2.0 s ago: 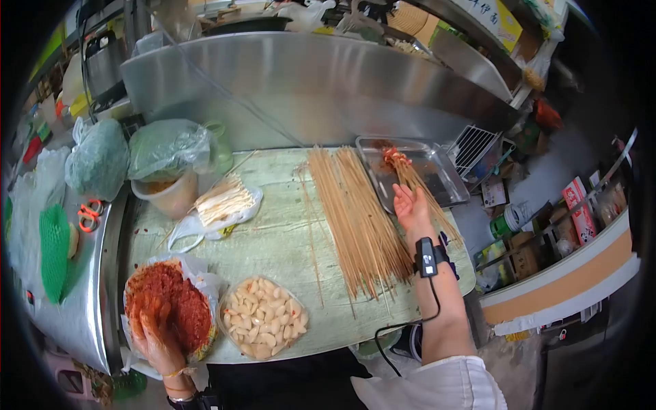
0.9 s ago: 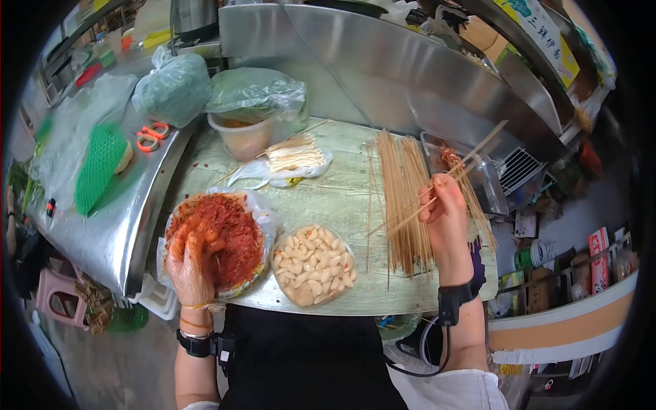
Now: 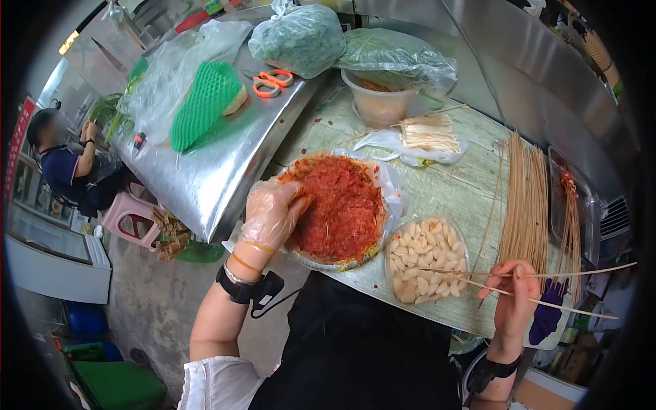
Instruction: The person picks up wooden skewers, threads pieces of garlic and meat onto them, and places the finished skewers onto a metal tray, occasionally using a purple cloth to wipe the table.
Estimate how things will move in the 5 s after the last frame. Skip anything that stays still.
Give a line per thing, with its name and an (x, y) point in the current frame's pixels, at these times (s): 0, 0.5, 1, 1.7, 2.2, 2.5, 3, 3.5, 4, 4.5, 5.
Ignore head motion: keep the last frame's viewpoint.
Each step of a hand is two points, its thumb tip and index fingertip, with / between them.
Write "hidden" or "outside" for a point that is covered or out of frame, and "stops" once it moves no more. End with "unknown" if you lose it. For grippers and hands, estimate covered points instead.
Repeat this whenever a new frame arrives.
pair of wooden skewers: (525, 285) (520, 288) (523, 297) (521, 296) (536, 297) (548, 300) (550, 309) (530, 304) (539, 294) (537, 296) (528, 265)
slice of red marinated meat: hidden hidden hidden hidden (325, 219) (340, 223) (339, 217) (359, 227) (362, 223) (361, 225) (359, 252)
left hand: (301, 201)/(300, 192) (326, 179)/(326, 168) (290, 208)/(294, 188) (297, 211)/(305, 206) (319, 208)/(322, 202) (329, 210)/(334, 203) (346, 214)/(343, 197) (355, 219)/(360, 212) (351, 215)/(359, 216) (351, 215)/(358, 216) (375, 262)/(380, 239)
right hand: (522, 266)/(502, 272) (508, 269)/(488, 276) (512, 276)/(491, 285) (510, 277)/(492, 284) (518, 274)/(497, 278) (531, 276)/(512, 275) (530, 284)/(512, 288) (485, 282)/(470, 285) (513, 274)/(490, 278) (503, 279)/(481, 289) (489, 243)/(462, 254)

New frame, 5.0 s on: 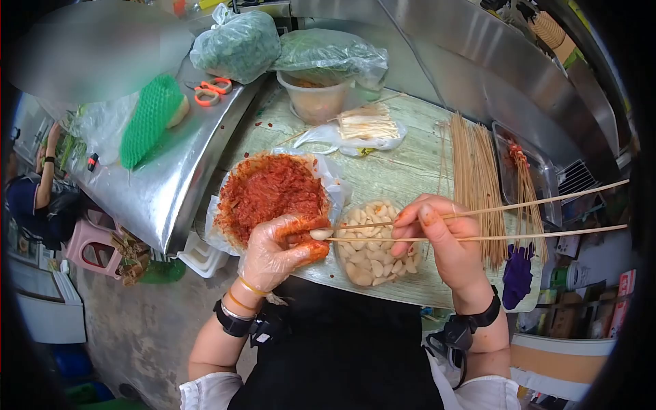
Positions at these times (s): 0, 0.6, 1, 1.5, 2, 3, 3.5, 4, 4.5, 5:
pair of wooden skewers: (474, 224) (451, 275) (447, 287) (413, 300) (379, 289) (530, 208) (534, 199) hidden hidden hidden
peeled garlic clove: (320, 235) (304, 203) (306, 203) (300, 199) (287, 194) (509, 134) hidden hidden hidden hidden
slice of red marinated meat: (305, 241) (309, 220) (313, 219) (309, 214) (294, 213) (509, 136) (522, 151) hidden hidden hidden
left hand: (322, 248)/(324, 226) (285, 216)/(296, 202) (292, 215)/(300, 202) (286, 210)/(296, 196) (290, 207)/(291, 199) (272, 199)/(264, 176) (283, 204)/(280, 182) (281, 207)/(280, 186) (282, 208)/(282, 188) (224, 203)/(222, 181)
right hand: (427, 209)/(403, 225) (416, 247)/(397, 248) (398, 254)/(384, 250) (359, 271)/(355, 262) (331, 252)/(328, 244) (538, 215)/(533, 202) (541, 188)/(536, 184) (468, 201)/(475, 204) (480, 197)/(481, 203) (518, 209)/(504, 210)

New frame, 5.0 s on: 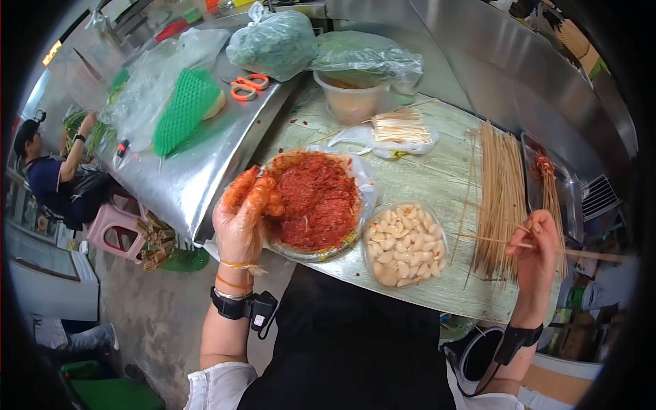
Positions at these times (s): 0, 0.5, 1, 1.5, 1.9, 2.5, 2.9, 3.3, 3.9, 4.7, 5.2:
pair of wooden skewers: (538, 247) (513, 256) (490, 257) (498, 261) (513, 260) (516, 253) (527, 252) (522, 237) (519, 249) (527, 260) (521, 250)
slice of red marinated meat: hidden hidden hidden (289, 210) (312, 213) (314, 195) (334, 213) (337, 214) stops
left hand: (260, 194)/(259, 173) (268, 209)/(263, 201) (274, 204)/(268, 204) (289, 196)/(293, 192) (306, 201)/(311, 194) (319, 199)/(320, 191) (329, 203)/(334, 198) (330, 207)/(337, 202) (327, 211)/(334, 205) stops
right hand: (542, 219)/(528, 219) (531, 237)/(514, 247) (524, 239)/(503, 249) (517, 244)/(495, 252) (484, 236)/(465, 247) (483, 216)/(461, 221) (487, 221)/(466, 226) (494, 213)/(471, 222) (494, 227)/(473, 236) (487, 229)/(468, 236) (480, 220)/(460, 229)

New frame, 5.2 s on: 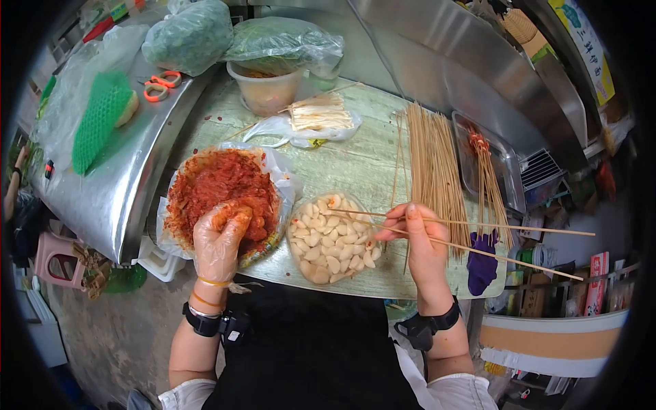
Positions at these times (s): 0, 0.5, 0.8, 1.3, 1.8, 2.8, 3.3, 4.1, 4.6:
pair of wooden skewers: (461, 235) (427, 283) (424, 290) (379, 310) (374, 309) (335, 311) (337, 341) (435, 246) (497, 189)
peeled garlic clove: hidden (262, 231) (260, 219) (251, 204) (248, 202) hidden hidden hidden hidden
slice of red marinated meat: (254, 220) (270, 241) (264, 235) (261, 218) (259, 218) (255, 208) (293, 210) (368, 213) (487, 141)
left hand: (243, 216)/(250, 209) (250, 227)/(265, 213) (251, 226)/(263, 212) (239, 213)/(249, 195) (238, 212)/(250, 196) (231, 207)/(239, 193) (207, 207)/(207, 189) (220, 204)/(214, 179) (226, 205)/(216, 184)
right hand: (411, 208)/(390, 218) (361, 251)/(342, 253) (369, 260)/(344, 258) (327, 279)/(319, 271) (315, 274)/(308, 263) (285, 272)/(279, 263) (280, 270)/(277, 253) (413, 240)/(398, 229) (508, 180)/(506, 173)

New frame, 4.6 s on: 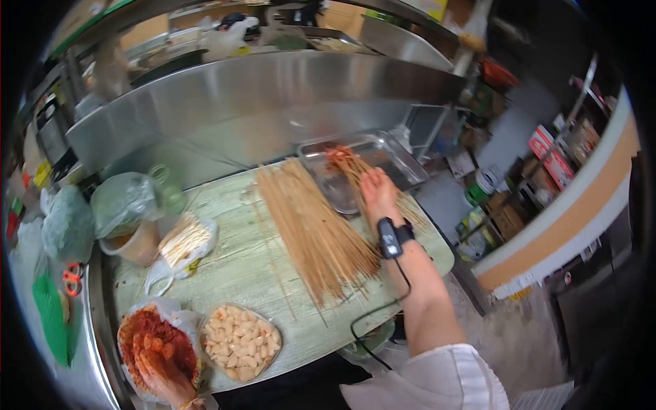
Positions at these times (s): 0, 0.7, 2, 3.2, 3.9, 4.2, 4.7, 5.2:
pair of wooden skewers: hidden hidden (340, 280) (309, 310) (273, 318) (292, 329) (248, 359) (247, 377)
peeled garlic clove: hidden hidden hidden hidden hidden hidden (166, 372) (162, 355)
slice of red marinated meat: hidden hidden hidden hidden (147, 353) (160, 351) (174, 365) (172, 363)
left hand: (156, 354)/(142, 342) (150, 344)/(138, 332) (156, 334)/(149, 332) (135, 351)/(138, 346) (143, 353)/(140, 340) (154, 351)/(155, 344) (168, 368)/(174, 359) (161, 366)/(161, 351)
right hand: (379, 172)/(374, 167) (302, 226)/(301, 224) (331, 271)/(328, 271) (301, 291)/(289, 305) (235, 326)/(235, 339) (239, 346)/(244, 354) (212, 355)/(213, 360) (212, 371)/(209, 370)

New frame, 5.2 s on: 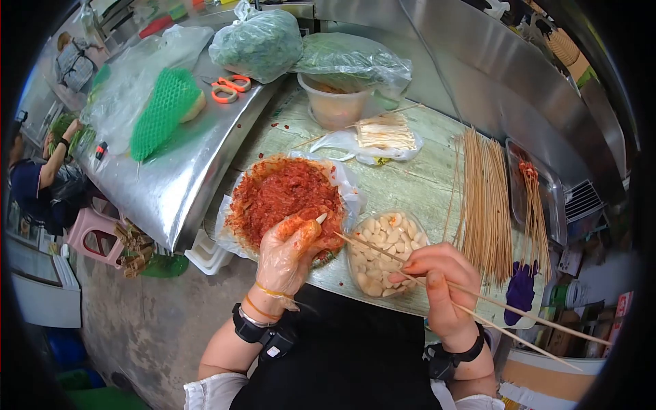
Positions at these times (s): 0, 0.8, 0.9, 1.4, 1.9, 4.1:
pair of wooden skewers: (466, 298) (432, 312) (432, 310) (399, 322) (399, 292) hidden
peeled garlic clove: (321, 218) (315, 211) (314, 211) (309, 208) hidden hidden
slice of red marinated meat: (327, 234) (324, 225) (324, 225) (312, 222) (310, 219) hidden
left hand: (312, 229)/(321, 214) (304, 221)/(316, 206) (306, 221)/(317, 206) (302, 215)/(304, 202) (297, 213)/(300, 200) (251, 203)/(252, 182)
right hand: (424, 273)/(411, 269) (396, 278)/(380, 272) (392, 276)/(378, 269) (353, 279)/(351, 266) (353, 254)/(349, 242) (519, 206)/(516, 203)

